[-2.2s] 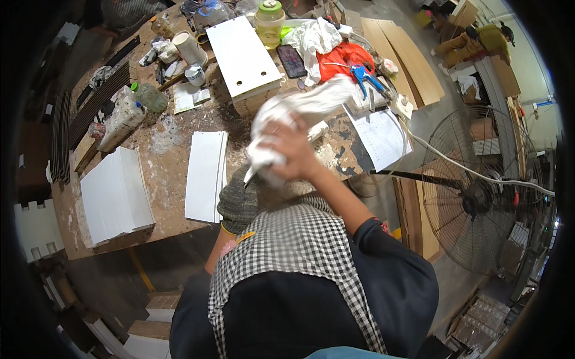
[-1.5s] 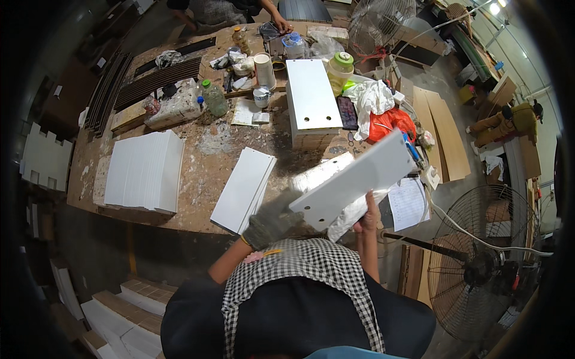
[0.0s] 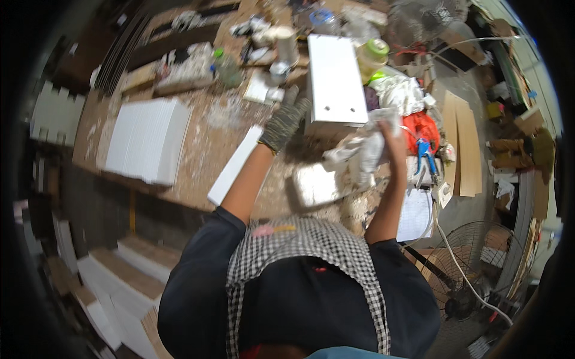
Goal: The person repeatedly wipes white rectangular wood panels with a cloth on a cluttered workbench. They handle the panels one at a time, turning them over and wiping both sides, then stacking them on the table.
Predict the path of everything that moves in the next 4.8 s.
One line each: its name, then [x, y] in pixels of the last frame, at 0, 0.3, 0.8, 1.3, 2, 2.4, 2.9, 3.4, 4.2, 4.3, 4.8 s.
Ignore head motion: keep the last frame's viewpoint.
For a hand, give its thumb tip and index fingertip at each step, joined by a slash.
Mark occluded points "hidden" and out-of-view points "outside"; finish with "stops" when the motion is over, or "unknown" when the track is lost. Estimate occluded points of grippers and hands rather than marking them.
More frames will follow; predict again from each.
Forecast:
white wiping cloth: [368, 148] [351, 180] [350, 165] [360, 185] [316, 193] [386, 173] [359, 225] [369, 219] [379, 214] stops
white wood panel with holes: [234, 167] [248, 168] [242, 168] [227, 168] [339, 186] [328, 184] [336, 185] [336, 181] stops
left hand: [296, 111]/[296, 95] [243, 196]/[218, 169] [243, 210]/[223, 179] [193, 193]/[210, 186] [294, 193]/[304, 187] [240, 218]/[244, 210] [296, 196]/[299, 189] [301, 196]/[302, 184] [304, 189]/[302, 183] stops
right hand: [379, 124]/[382, 126] [353, 163]/[366, 155] [347, 170]/[356, 156] [367, 181]/[374, 176] [298, 194]/[306, 177] [385, 148]/[387, 143] [346, 236]/[344, 226] [373, 195]/[381, 195] [379, 201]/[375, 197] [376, 201]/[377, 190] [368, 205]/[370, 190]

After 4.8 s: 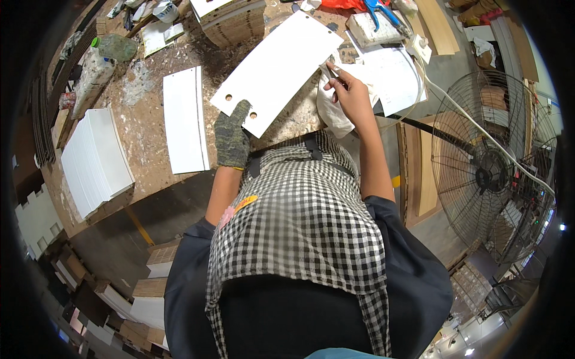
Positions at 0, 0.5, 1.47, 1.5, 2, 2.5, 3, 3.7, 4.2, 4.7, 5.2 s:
thin metal scraper blade: [332, 74] [318, 82] [314, 89] [315, 88] [314, 88] [304, 101] [303, 96] [281, 116] [285, 112] [281, 119] [280, 117]
right hand: [330, 84]/[324, 67] [325, 91]/[317, 74] [323, 98]/[313, 81] [323, 97]/[313, 80] [320, 100]/[311, 82] [312, 108]/[305, 92] [316, 102]/[311, 83] [305, 118]/[297, 100] [307, 116]/[300, 97] [302, 125]/[293, 105] [303, 121]/[295, 101]

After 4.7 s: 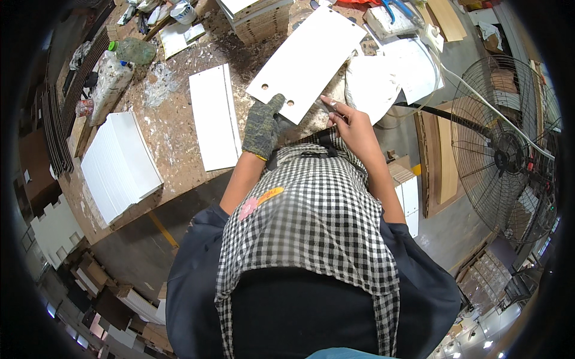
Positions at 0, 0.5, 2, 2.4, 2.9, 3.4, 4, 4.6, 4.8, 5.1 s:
white wiping cloth: [372, 84] [372, 84] [372, 84] [371, 87] [348, 61] [416, 98] [286, 113] [307, 100] [309, 150] [408, 98]
thin metal scraper blade: [329, 107] [327, 104] [412, 28] [407, 39] stops
left hand: [279, 95]/[280, 92] [279, 94]/[280, 91] [277, 96]/[276, 91] [275, 97]/[275, 91] [278, 96]/[277, 89] [281, 122]/[273, 100] [267, 108]/[260, 98] [259, 106]/[262, 98] [258, 103]/[263, 97] [266, 97]/[257, 88]
right hand: [335, 115]/[325, 97] [335, 112]/[327, 93] [404, 29]/[406, 29] [363, 81]/[371, 66] [332, 51]/[339, 33] [406, 87]/[404, 71] [274, 108]/[264, 84] [291, 94]/[289, 65] [316, 149]/[299, 132] [398, 75]/[403, 51]

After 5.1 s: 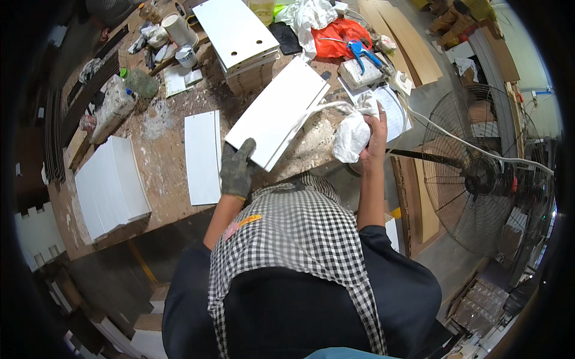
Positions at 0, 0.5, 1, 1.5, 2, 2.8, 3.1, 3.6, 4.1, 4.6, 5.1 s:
white wiping cloth: [352, 135] [312, 91] [342, 143] [341, 140] [341, 137] [342, 138] [344, 142] [341, 137] [329, 134] [340, 70] [268, 181]
white wood panel with holes: [278, 112] [273, 115] [276, 121] [276, 120] [247, 62] [236, 32] stops
white wood panel with holes: [203, 158] [203, 158] [203, 158] [203, 158] [203, 158] [203, 158] [206, 157] [197, 169] [283, 119] stops
left hand: [248, 143]/[241, 135] [251, 157]/[242, 144] [244, 148]/[241, 143] [245, 147]/[241, 143] [232, 134]/[221, 108] [232, 160]/[194, 147] [230, 189]/[192, 179] [203, 216]/[203, 192] [288, 160]/[251, 123] [255, 148]/[227, 131] [224, 152]/[236, 146]
right hand: [361, 120]/[366, 99] [314, 85]/[311, 68] [343, 128]/[350, 121] [340, 129]/[349, 122] [339, 128]/[347, 118] [342, 127]/[350, 121] [345, 126]/[354, 120] [343, 126]/[351, 118] [326, 113]/[330, 97] [333, 58]/[341, 53] [278, 187]/[263, 178]

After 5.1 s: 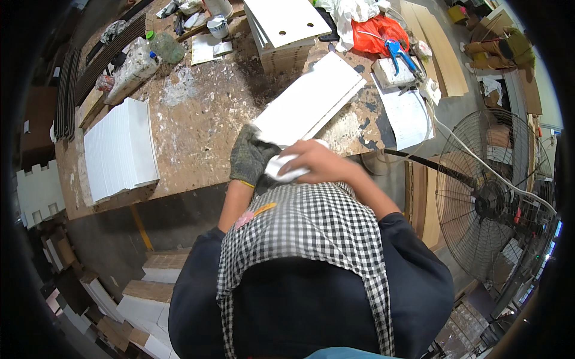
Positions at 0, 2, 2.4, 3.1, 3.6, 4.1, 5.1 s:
white wiping cloth: [289, 165] [325, 141] [305, 144] [386, 123] stops
thin metal scraper blade: [406, 91] [406, 91] [406, 91] [406, 94] [334, 72] [327, 77] [329, 74]
left hand: [246, 127]/[259, 123] [268, 139]/[273, 134] [278, 135]/[279, 125] [287, 133]/[290, 133] [290, 136]/[291, 134] [290, 139]/[290, 134] [291, 143]/[291, 135]
right hand: [297, 173]/[284, 161] [319, 118]/[311, 109] [302, 144]/[294, 125] [406, 87]/[405, 92] [335, 80]/[336, 67] stops

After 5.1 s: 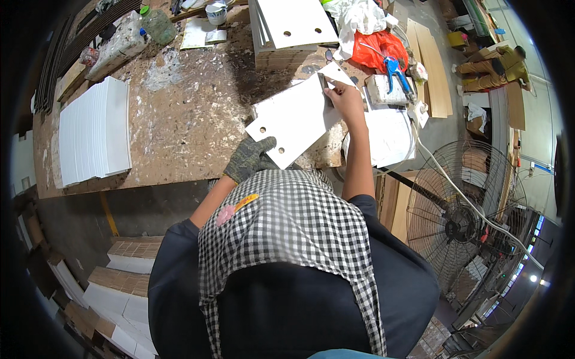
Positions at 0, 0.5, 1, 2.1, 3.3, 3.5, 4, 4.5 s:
thin metal scraper blade: [323, 83] [326, 84] [323, 85] [314, 92] [292, 107] [293, 108] [295, 105] [289, 110]
left hand: [272, 147]/[272, 138] [274, 142]/[274, 144] [272, 147]/[272, 142] [273, 143]/[274, 140] [272, 148]/[273, 137] [274, 146]/[275, 138] [275, 138]/[276, 133] [276, 135]/[277, 130]
right hand: [327, 91]/[329, 80] [326, 93]/[328, 84] [322, 98]/[325, 89] [316, 104]/[319, 93] [302, 117]/[303, 105] [300, 117]/[302, 105] [298, 115]/[303, 104] [291, 120]/[295, 107]

